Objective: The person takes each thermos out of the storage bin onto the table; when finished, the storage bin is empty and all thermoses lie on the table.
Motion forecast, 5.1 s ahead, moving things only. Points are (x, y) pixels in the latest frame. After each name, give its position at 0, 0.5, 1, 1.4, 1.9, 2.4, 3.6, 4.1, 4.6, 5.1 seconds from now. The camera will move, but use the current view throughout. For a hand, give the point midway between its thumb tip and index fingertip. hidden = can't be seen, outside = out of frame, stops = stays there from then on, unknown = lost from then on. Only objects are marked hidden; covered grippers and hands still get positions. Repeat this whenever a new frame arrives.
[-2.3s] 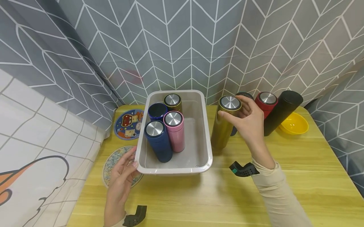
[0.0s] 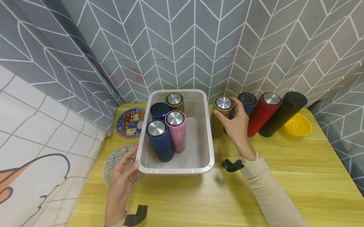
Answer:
pink thermos: (177, 132) (177, 132) (177, 132) (177, 132) (177, 132) (177, 132) (177, 132) (177, 131) (177, 132) (184, 128)
right hand: (222, 104) (222, 102) (223, 101) (210, 106) (190, 117) (179, 119) (170, 122) (170, 122) (172, 124) (179, 121)

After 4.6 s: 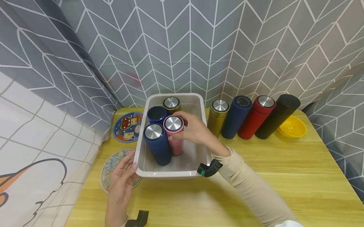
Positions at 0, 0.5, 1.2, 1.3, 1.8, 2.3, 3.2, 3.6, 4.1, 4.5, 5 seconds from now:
pink thermos: (175, 134) (181, 130) (200, 118) (208, 117) (249, 118) (266, 124) (267, 132) stops
right hand: (169, 127) (176, 123) (205, 109) (214, 108) (260, 109) (273, 112) (275, 121) (274, 123) stops

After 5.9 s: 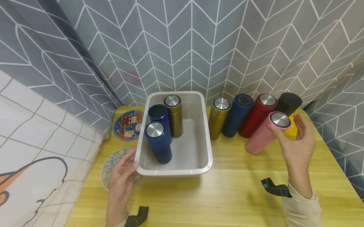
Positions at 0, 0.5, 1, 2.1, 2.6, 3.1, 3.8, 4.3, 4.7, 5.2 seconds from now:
gold thermos with silver lid: (175, 115) (175, 115) (175, 115) (175, 115) (175, 115) (174, 115) (176, 116) (180, 119) (184, 115) (204, 112)
right hand: (285, 120) (243, 113) (205, 107) (179, 103) (174, 103) (170, 103) (170, 107) (173, 109) (181, 104) (204, 101)

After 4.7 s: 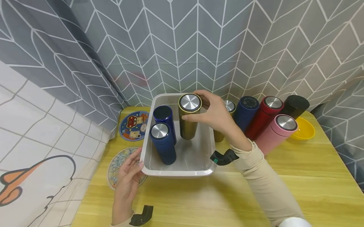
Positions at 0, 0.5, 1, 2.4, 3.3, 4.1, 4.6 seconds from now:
gold thermos with silver lid: (189, 116) (209, 114) (244, 124) (305, 156) (300, 137) (300, 135) (297, 135)
right hand: (186, 106) (209, 103) (253, 116) (318, 145) (310, 125) (308, 124) (325, 120)

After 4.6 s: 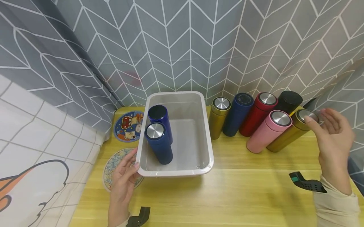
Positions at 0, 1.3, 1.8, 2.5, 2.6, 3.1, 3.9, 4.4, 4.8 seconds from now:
matte navy thermos with silver lid: (160, 143) (160, 143) (160, 143) (160, 143) (160, 143) (159, 143) (161, 143) (165, 143) (168, 141)
right hand: (317, 115) (215, 102) (185, 108) (161, 126) (160, 128) (154, 134) (154, 136) (158, 137) (163, 137)

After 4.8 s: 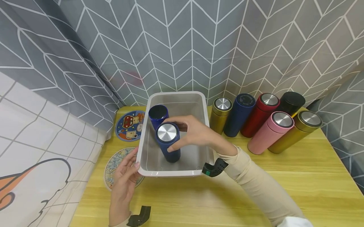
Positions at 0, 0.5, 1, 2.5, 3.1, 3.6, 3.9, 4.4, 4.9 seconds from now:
matte navy thermos with silver lid: (169, 141) (187, 134) (231, 120) (245, 134) (246, 133) stops
right hand: (164, 137) (185, 132) (235, 115) (249, 125) (249, 124) (248, 121) (249, 119) (251, 117) (245, 113)

